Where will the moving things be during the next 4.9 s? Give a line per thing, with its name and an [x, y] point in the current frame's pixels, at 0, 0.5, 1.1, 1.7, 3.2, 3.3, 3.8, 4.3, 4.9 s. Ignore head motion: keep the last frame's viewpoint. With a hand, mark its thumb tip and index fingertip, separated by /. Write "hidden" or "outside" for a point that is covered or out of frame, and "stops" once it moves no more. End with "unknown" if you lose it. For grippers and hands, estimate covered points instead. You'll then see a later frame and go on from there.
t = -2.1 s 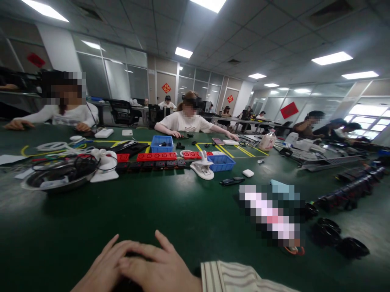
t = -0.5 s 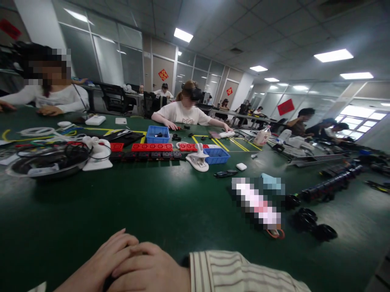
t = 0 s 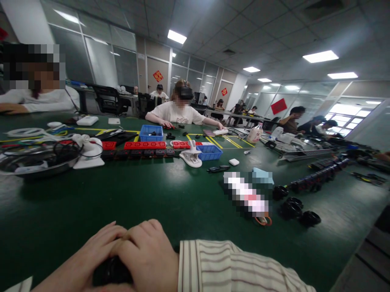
left hand: [116, 286]/[131, 250] [118, 286]/[132, 238] [120, 287]/[139, 246] outside/[140, 250] outside/[140, 243] outside/[139, 248] outside/[131, 237] [119, 288]/[137, 238] [120, 284]/[140, 245]
right hand: outside/[113, 256] outside/[93, 289] outside/[100, 283] outside/[111, 253] outside/[113, 250] outside/[113, 254] [85, 290]/[104, 253] outside outside/[102, 271]

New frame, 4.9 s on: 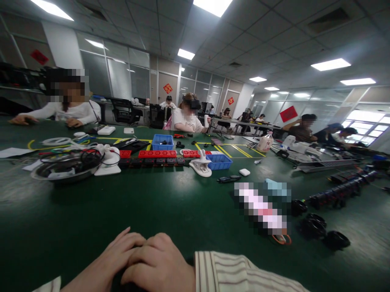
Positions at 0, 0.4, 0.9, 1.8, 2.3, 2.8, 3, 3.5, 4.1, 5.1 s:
black round plastic cap: hidden hidden [130, 283] [130, 288] [128, 275] [139, 283] [139, 283] [140, 277] [140, 275] [131, 275]
left hand: outside/[154, 256] outside/[151, 245] outside/[151, 260] outside/[149, 255] outside/[150, 248] outside/[137, 227] outside/[140, 228] outside/[137, 224] outside/[142, 247] outside/[148, 262]
right hand: outside/[121, 280] outside outside/[126, 266] outside/[122, 269] outside outside/[139, 237] outside/[136, 238] outside/[132, 250] outside/[131, 251] outside/[126, 256]

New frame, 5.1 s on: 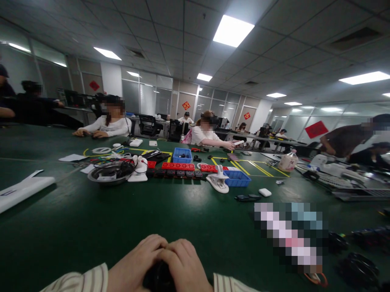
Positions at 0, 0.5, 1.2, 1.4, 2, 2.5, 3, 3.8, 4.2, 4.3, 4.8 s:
black round plastic cap: [160, 277] [157, 276] [154, 274] [157, 286] [155, 286] [162, 281] [161, 282] [158, 284] [158, 285] stops
left hand: outside/[172, 269] outside/[174, 256] outside/[170, 253] outside/[165, 250] outside/[172, 272] outside/[168, 257] outside/[173, 266] outside/[173, 270] outside/[172, 254] outside/[170, 252] outside/[173, 272]
right hand: outside/[156, 258] outside/[147, 270] outside outside/[152, 273] outside/[151, 284] outside/[157, 257] outside outside/[155, 268] outside outside/[148, 281] outside/[153, 276]

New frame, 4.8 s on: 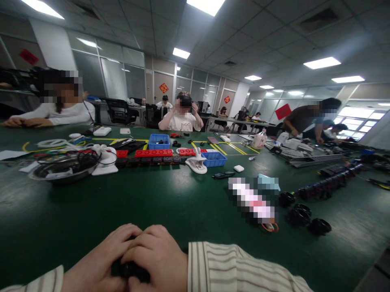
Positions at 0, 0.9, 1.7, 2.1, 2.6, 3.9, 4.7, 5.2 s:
black round plastic cap: [131, 271] [131, 267] [131, 264] [132, 262] [134, 260] [130, 262] [157, 223] [152, 229]
black round plastic base: hidden hidden hidden hidden hidden hidden [60, 244] outside
left hand: [129, 285]/[149, 253] [132, 282]/[150, 251] [134, 289]/[149, 250] [131, 286]/[147, 239] [137, 276]/[149, 251] [133, 280]/[145, 244] [68, 249]/[66, 239] unknown
right hand: [121, 289]/[122, 263] [119, 284]/[124, 257] outside/[129, 250] outside/[115, 281] [107, 287]/[130, 248] [112, 289]/[126, 248] [153, 232]/[158, 224] [150, 238]/[146, 221]

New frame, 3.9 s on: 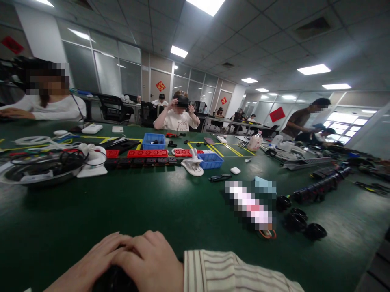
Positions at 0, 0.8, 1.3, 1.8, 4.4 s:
black round plastic cap: [116, 281] [148, 233] [143, 239] [142, 240] [151, 234]
black round plastic base: hidden [32, 261] outside outside hidden
left hand: outside/[134, 256] [41, 268]/[40, 254] unknown
right hand: outside/[111, 265] [143, 243]/[150, 234] [140, 250]/[136, 231] [136, 254]/[138, 223] [146, 226]/[144, 234]

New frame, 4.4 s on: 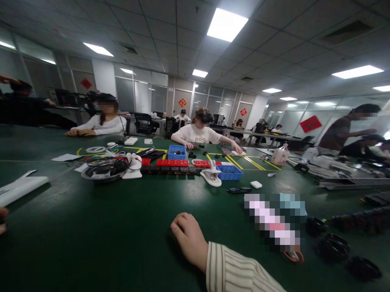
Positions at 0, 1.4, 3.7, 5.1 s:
black round plastic assembly: [315, 226] [318, 234] [221, 270] hidden
right hand: [172, 223]/[170, 230] [339, 250]/[326, 238] [229, 288]/[214, 264] unknown

